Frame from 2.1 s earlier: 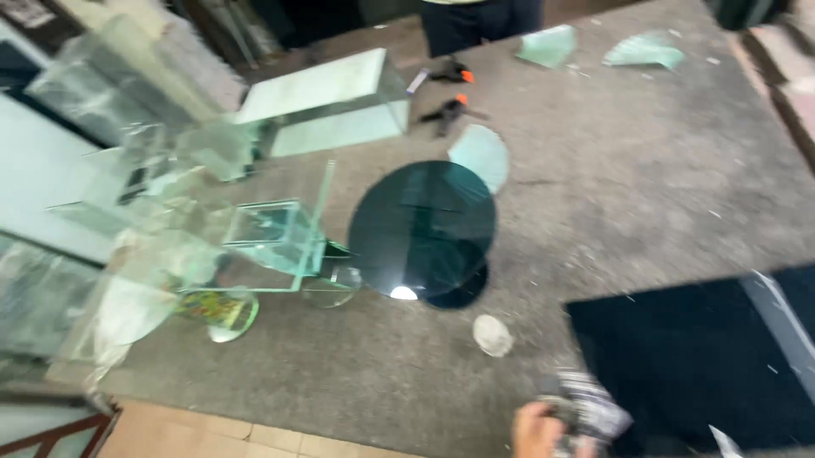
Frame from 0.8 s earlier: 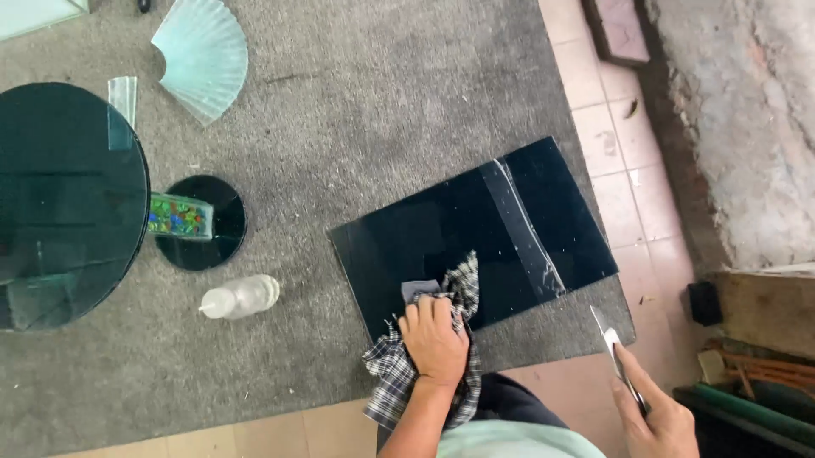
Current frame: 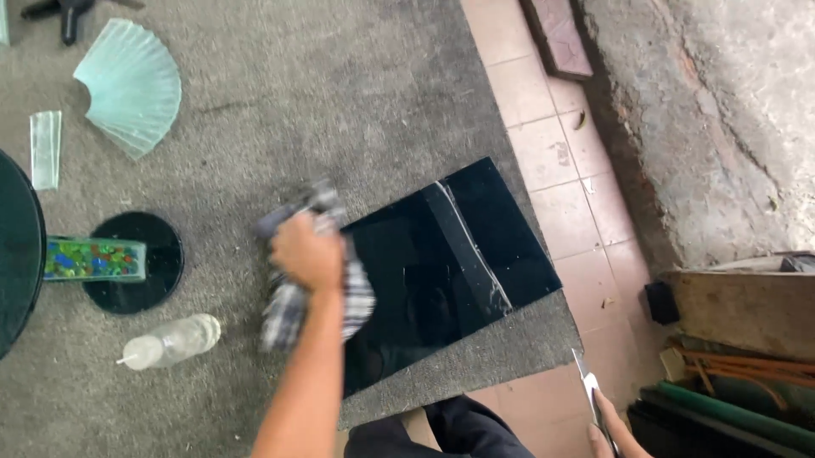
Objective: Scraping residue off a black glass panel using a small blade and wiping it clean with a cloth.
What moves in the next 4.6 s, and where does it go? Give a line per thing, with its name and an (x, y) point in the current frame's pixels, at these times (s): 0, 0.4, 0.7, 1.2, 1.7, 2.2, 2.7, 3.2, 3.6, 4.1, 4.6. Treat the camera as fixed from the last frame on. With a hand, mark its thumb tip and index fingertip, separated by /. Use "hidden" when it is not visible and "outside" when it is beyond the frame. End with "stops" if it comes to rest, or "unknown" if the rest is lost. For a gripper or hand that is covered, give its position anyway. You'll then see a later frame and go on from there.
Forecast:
plaid cloth: (316, 274) (319, 278) (370, 369) (315, 367) (359, 285) (390, 367) (391, 367) (376, 351) (374, 341) (373, 337) (373, 309)
white utility knife: (592, 394) (594, 401) (565, 389) (568, 445) (561, 386) (566, 343) (551, 341) (543, 345) stops
left hand: (327, 235)/(327, 240) (338, 226)/(329, 233) (400, 339)/(390, 328) (342, 317)/(328, 313) (372, 249)/(359, 240) (408, 321)/(391, 322) (408, 321)/(390, 321) (393, 306)/(380, 308) (401, 297)/(369, 298) (401, 296)/(368, 294) (487, 313)/(513, 304)
right hand: (590, 434)/(593, 398) (599, 438)/(596, 398) (570, 423)/(569, 385) outside/(567, 430) (566, 420)/(569, 369) (584, 367)/(569, 326) (566, 374)/(557, 330) (558, 380)/(553, 338) (555, 379)/(549, 337) (550, 375)/(541, 335) (561, 379)/(550, 336)

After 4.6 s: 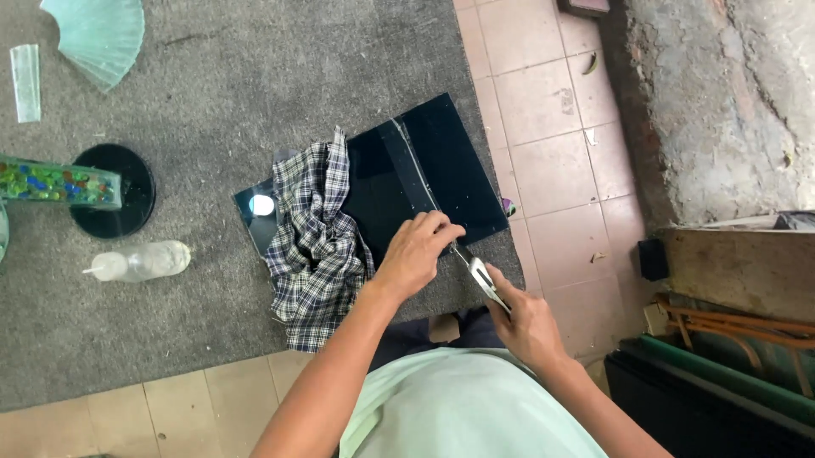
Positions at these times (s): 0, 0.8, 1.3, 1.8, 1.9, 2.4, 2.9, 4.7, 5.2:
white utility knife: (481, 275) (499, 283) (492, 282) (491, 283) (489, 283) (477, 278) (474, 270) hidden (433, 177)
thin translucent residue strip: (420, 174) (422, 174) (422, 173) (421, 173) (419, 173) (425, 177) (410, 156) hidden hidden
left hand: (431, 245)/(456, 237) (456, 237)/(453, 246) (455, 243)/(455, 245) (456, 247)/(452, 243) (457, 244)/(451, 243) (424, 209)/(427, 208) (376, 154)/(380, 157) unknown
right hand: (496, 306)/(490, 267) (506, 310)/(506, 274) (497, 310)/(499, 273) (496, 311)/(499, 274) (494, 311)/(497, 274) (481, 306)/(486, 268) (481, 298)/(484, 266) outside (439, 202)/(448, 166)

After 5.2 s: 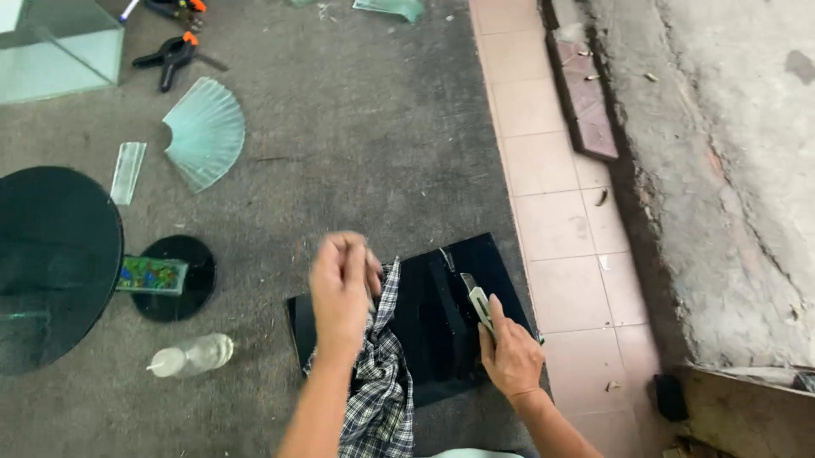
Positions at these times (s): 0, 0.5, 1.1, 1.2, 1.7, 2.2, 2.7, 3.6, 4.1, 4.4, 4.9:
white utility knife: (479, 304) (480, 291) (480, 292) (472, 276) (466, 280) (468, 273) (496, 283) (473, 281) (469, 276) (467, 274) (466, 268)
left hand: (357, 245)/(367, 250) outside (440, 352)/(440, 357) (425, 315)/(432, 346) (423, 278)/(423, 275) (432, 267)/(429, 276) (453, 270)/(447, 256) (420, 245)/(424, 247) (417, 247)/(422, 246) (419, 250)/(422, 246) (424, 249)/(426, 246)
right hand: (482, 327)/(495, 296) (494, 309)/(484, 286) (490, 306)/(482, 282) (483, 299)/(476, 276) (480, 299)/(469, 282) (481, 293)/(470, 273) (503, 307)/(497, 282) (485, 304)/(474, 282) (477, 301)/(469, 279) (479, 299)/(469, 277) (476, 291)/(467, 271)

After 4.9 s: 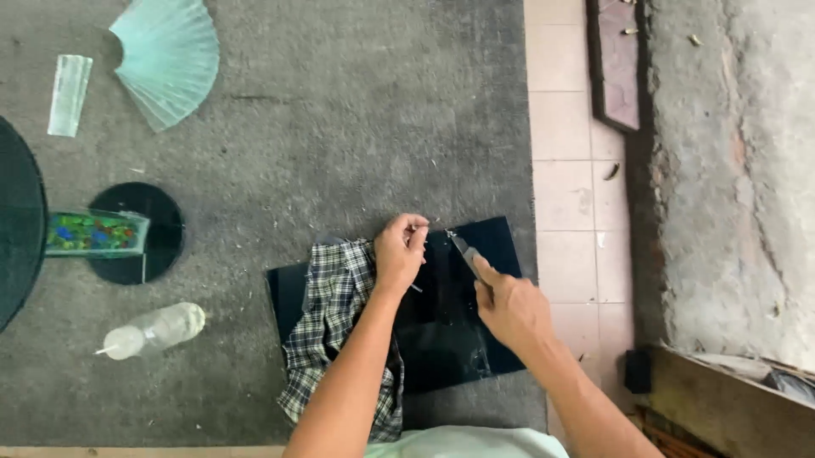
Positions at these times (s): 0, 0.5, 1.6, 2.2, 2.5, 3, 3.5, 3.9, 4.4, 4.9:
white utility knife: (471, 258) (475, 255) (514, 350) (510, 388) (510, 387) (512, 395) (490, 397) (481, 407) (472, 407) (472, 404)
left hand: (424, 229)/(427, 225) (435, 233)/(436, 229) (418, 201)/(425, 205) (417, 371)/(426, 367) (412, 350)/(413, 352) (400, 356)/(404, 347) (392, 333)/(400, 328) (395, 325)/(398, 319) stops
right hand: (480, 287)/(471, 261) (485, 282)/(478, 257) (516, 377)/(524, 341) (533, 412)/(518, 377) (535, 407)/(513, 380) (540, 419)/(521, 391) (493, 422)/(503, 434) (479, 423)/(485, 436) (473, 430)/(485, 428) (470, 421)/(482, 433)

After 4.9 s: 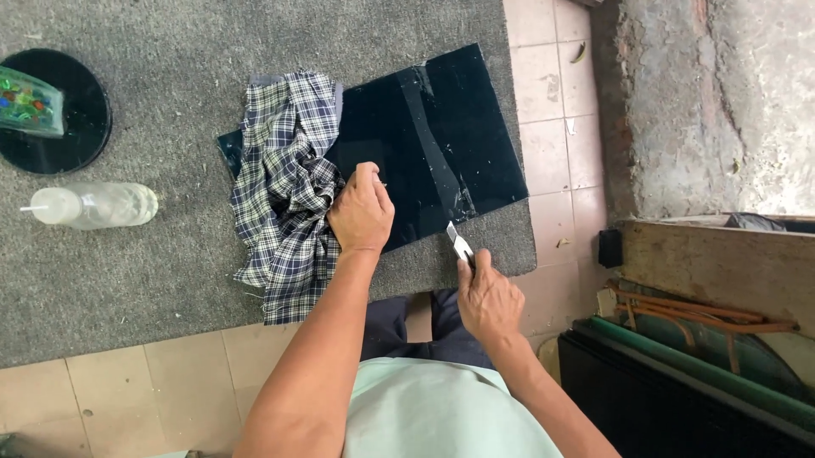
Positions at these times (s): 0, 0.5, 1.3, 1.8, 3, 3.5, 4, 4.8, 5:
right hand: (461, 261)/(474, 275) (462, 261)/(476, 274) (468, 254)/(482, 270) (463, 263)/(476, 277) (464, 256)/(481, 272) (472, 267)/(490, 279) (464, 278)/(462, 249) (461, 274)/(456, 238) (464, 273)/(458, 241)

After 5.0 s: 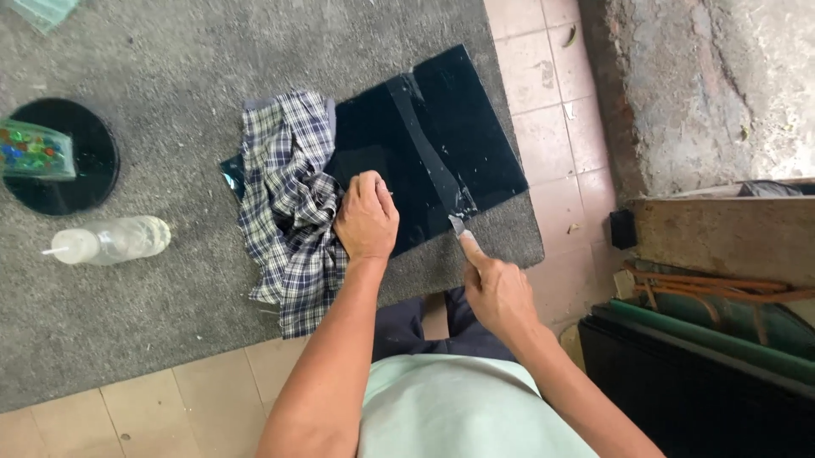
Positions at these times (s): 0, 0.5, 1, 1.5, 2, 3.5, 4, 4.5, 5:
white utility knife: (465, 237) (462, 230) (468, 234) (467, 233) (474, 242) (468, 226) (467, 220) (479, 219) (472, 213)
right hand: (472, 270)/(463, 238) (468, 257)/(461, 224) (473, 266)/(464, 234) (474, 268)/(468, 238) (484, 276)/(471, 244) (480, 254)/(464, 234) (481, 248)/(468, 226) (486, 241)/(473, 219) (483, 238)/(467, 217)

